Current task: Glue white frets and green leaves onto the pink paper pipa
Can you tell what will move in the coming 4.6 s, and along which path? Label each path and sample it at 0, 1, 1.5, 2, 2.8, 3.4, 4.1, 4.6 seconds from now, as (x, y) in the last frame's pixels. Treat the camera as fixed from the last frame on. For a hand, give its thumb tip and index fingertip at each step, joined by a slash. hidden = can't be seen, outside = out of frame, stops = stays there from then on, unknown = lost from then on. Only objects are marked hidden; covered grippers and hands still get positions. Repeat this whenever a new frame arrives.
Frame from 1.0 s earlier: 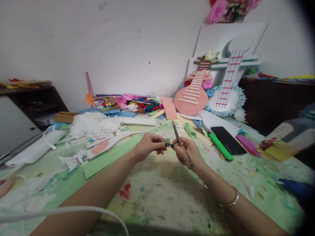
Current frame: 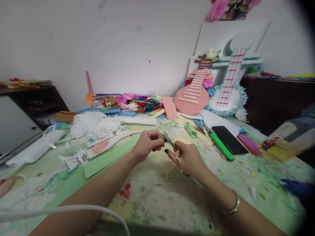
gold-handled scissors: (175, 150) (174, 151) (174, 150) (174, 152) (174, 154) (181, 143) (190, 140) (175, 147)
green paper leaf: (166, 138) (166, 140) (166, 141) (163, 143) (159, 147) (160, 146) (161, 139) (162, 134)
left hand: (166, 141)/(166, 141) (165, 145)/(167, 145) (164, 146)/(165, 147) (161, 148)/(161, 149) (155, 153)/(155, 153) (160, 149)/(159, 151) (160, 138)/(161, 139) (165, 135)/(163, 138)
right hand: (168, 151)/(176, 155) (168, 152)/(175, 155) (170, 152)/(176, 157) (170, 154)/(176, 158) (171, 156)/(177, 160) (176, 146)/(182, 149) (188, 141)/(189, 140) (165, 152)/(175, 150)

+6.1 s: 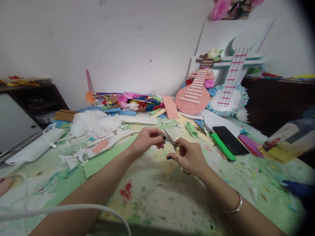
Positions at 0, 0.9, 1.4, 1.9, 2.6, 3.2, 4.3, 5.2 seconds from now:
gold-handled scissors: (176, 147) (176, 148) (176, 148) (176, 148) (175, 151) (182, 142) (176, 147) (180, 142)
green paper leaf: (164, 137) (164, 140) (164, 140) (162, 141) (161, 144) (161, 144) (167, 142) (167, 140)
left hand: (166, 138)/(166, 139) (164, 142)/(167, 141) (164, 142)/(167, 142) (162, 144)/(166, 143) (159, 147)/(162, 146) (161, 144)/(161, 144) (169, 144)/(170, 142) (170, 144)/(167, 144)
right hand: (167, 152)/(176, 149) (167, 155)/(176, 150) (166, 155)/(176, 151) (166, 157)/(176, 152) (167, 158)/(176, 154) (173, 146)/(181, 146) (167, 152)/(177, 151) (171, 146)/(180, 149)

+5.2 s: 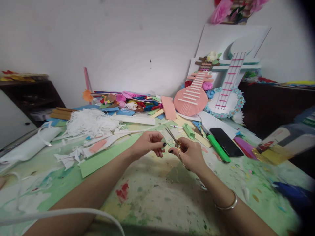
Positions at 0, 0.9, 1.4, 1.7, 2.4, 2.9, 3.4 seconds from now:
left hand: (167, 145)/(165, 145) (160, 143)/(165, 146) (160, 144)/(167, 145) (160, 143)/(167, 145) (160, 144)/(167, 145) (160, 144)/(165, 147) (163, 143)/(167, 144)
right hand: (168, 148)/(177, 150) (166, 156)/(175, 152) (165, 155)/(175, 153) (165, 155)/(175, 153) (165, 155)/(175, 153) (166, 156)/(177, 154) (172, 144)/(180, 147)

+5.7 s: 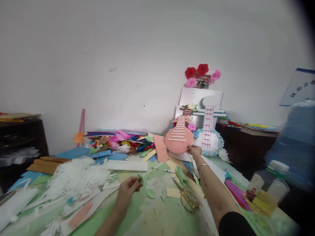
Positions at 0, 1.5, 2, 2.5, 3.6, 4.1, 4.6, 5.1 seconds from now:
pink paper pipa: (179, 136) hidden outside outside outside stops
green paper leaf: (140, 180) (139, 202) (141, 209) hidden (142, 226) (140, 223) (140, 228) (139, 227)
left hand: (143, 180)/(141, 181) (139, 206)/(138, 204) (138, 214)/(138, 212) (134, 224)/(131, 214) (137, 232)/(138, 234) (137, 233)/(139, 233) outside/(139, 235) outside/(134, 233)

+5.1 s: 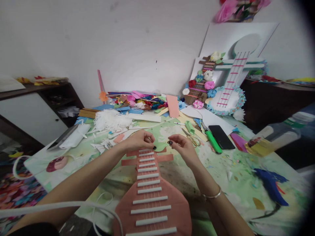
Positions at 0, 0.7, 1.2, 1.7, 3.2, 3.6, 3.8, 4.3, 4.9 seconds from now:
pink paper pipa: (150, 195) (150, 195) (150, 195) (150, 195) (150, 195) (150, 195) (150, 195) (150, 195) (165, 166)
left hand: (156, 148)/(152, 145) (154, 144)/(151, 149) (153, 145)/(150, 150) (153, 142)/(152, 141) (152, 145)/(151, 140) (151, 146)/(150, 141) (154, 146)/(152, 141) (167, 138)/(167, 133) (164, 130)/(161, 126)
right hand: (169, 141)/(169, 140) (164, 144)/(164, 144) (162, 144)/(163, 145) (163, 145)/(164, 146) (164, 138)/(164, 141) (220, 169)/(207, 165) unknown

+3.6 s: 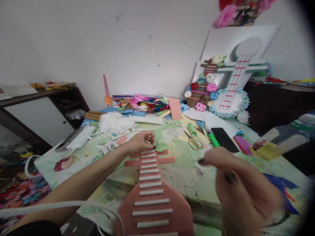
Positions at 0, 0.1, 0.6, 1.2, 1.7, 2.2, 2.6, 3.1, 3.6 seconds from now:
pink paper pipa: (152, 197) (152, 197) (152, 197) (166, 168) (167, 173) (168, 172) (176, 174) (174, 169) (174, 169)
green paper leaf: hidden hidden hidden hidden hidden hidden hidden (178, 135) (172, 131)
green paper leaf: (161, 147) (161, 147) (161, 147) (161, 147) (161, 147) (161, 147) (186, 140) stops
left hand: (153, 148)/(152, 142) (155, 147)/(154, 142) (168, 140)/(168, 135) (166, 132)/(163, 128) (163, 134)/(158, 131) (168, 134)/(164, 130) (179, 140)/(177, 136) (178, 139)/(178, 137) (174, 133)/(173, 135)

